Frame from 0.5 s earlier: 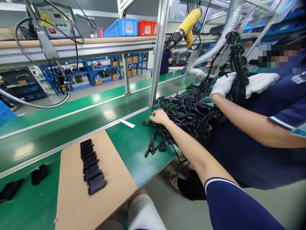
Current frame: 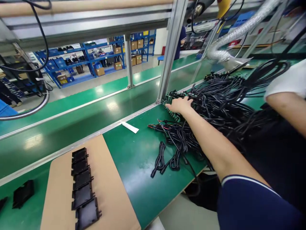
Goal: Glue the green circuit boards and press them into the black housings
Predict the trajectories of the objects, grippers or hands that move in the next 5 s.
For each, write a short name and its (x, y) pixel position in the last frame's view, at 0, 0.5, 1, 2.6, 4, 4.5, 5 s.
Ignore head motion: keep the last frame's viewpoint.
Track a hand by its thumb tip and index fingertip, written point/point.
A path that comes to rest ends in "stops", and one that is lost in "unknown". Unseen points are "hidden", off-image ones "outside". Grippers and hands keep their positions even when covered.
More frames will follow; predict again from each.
right hand: (164, 107)/(173, 106) (172, 126)/(171, 124) (190, 98)/(191, 100) unknown

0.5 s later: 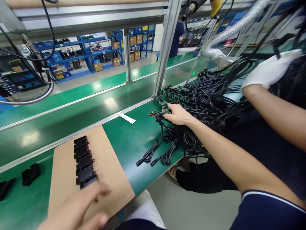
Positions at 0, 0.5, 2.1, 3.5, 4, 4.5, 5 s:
round green circuit board with cables: hidden hidden hidden outside outside (27, 186) (61, 177)
round green circuit board with cables: hidden hidden hidden hidden hidden (42, 191) (73, 187)
round green circuit board with cables: hidden hidden hidden hidden hidden outside (58, 206)
round green circuit board with cables: hidden hidden hidden hidden hidden outside (57, 224)
left hand: (118, 197)/(128, 173) (166, 113)/(158, 115) unknown
right hand: (164, 114)/(164, 112) (180, 90)/(181, 91) unknown

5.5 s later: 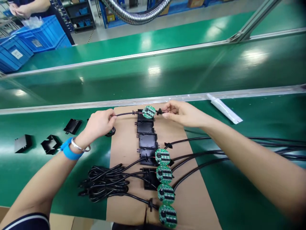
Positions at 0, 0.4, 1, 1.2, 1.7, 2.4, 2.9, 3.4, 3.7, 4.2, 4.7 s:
round green circuit board with cables: (163, 157) (163, 157) (164, 161) (164, 157) (149, 130) stops
round green circuit board with cables: (164, 174) (164, 174) (164, 174) (164, 174) (164, 174) (168, 184) (150, 146) stops
round green circuit board with cables: (166, 194) (166, 194) (166, 194) (166, 194) (166, 194) (166, 194) (166, 194) (169, 200) (168, 206) (154, 167) (155, 166)
left hand: (115, 118)/(114, 120) (115, 125)/(114, 127) (138, 169)/(139, 166) (131, 157)/(133, 157) (125, 133)/(125, 132) (138, 177)/(139, 177) (126, 144)/(123, 145) (155, 212)/(150, 178) (156, 215)/(151, 181) (127, 164)/(127, 166) (130, 164)/(130, 167)
right hand: (161, 117)/(162, 114) (164, 117)/(163, 120) (165, 165)/(167, 162) (166, 160)/(165, 153) (167, 129)/(166, 132) (168, 183)/(175, 181) (164, 143)/(163, 142) (171, 206)/(169, 190) (168, 204)/(177, 206) (171, 162)/(167, 162) (176, 163)/(178, 169)

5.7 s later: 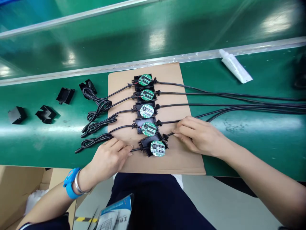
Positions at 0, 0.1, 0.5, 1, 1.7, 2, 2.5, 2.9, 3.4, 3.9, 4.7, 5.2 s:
white glue tube: (236, 66) (236, 66) (236, 66) (235, 58) (188, 106) (175, 17) (140, 42) (138, 45) (142, 45) (150, 45) (147, 38) (148, 39)
left hand: (129, 151)/(132, 147) (128, 152)/(132, 143) (110, 147)/(119, 143) (138, 139)/(144, 130) (166, 95)/(175, 99) (168, 122)/(171, 116) (155, 142)/(155, 131) (153, 140)/(152, 131) (151, 136)/(152, 128) (148, 133)/(152, 122) (149, 132)/(146, 116) (149, 131)/(147, 116)
right hand: (177, 133)/(176, 135) (177, 133)/(178, 136) (176, 136)/(176, 138) (225, 60)/(243, 61) (193, 128)/(223, 89) unknown

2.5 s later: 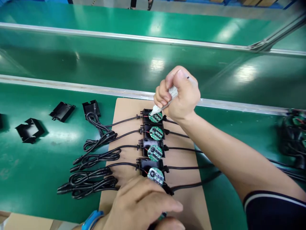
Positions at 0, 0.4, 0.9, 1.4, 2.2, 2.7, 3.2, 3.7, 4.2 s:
white glue tube: (173, 93) (169, 94) (175, 97) (186, 102) (185, 95) (184, 95) (186, 117) (189, 121) (199, 121)
left hand: (178, 221)/(180, 205) (176, 218)/(176, 204) (171, 208)/(175, 197) (166, 199)/(172, 185) (162, 188)/(159, 165) stops
right hand: (179, 67)/(167, 86) (174, 71)/(165, 87) (178, 74)/(173, 89) (194, 74)/(184, 93) (211, 64)/(186, 88) (191, 70)/(183, 89) (198, 93)/(191, 113) (197, 101)/(192, 118) (207, 103)/(199, 118)

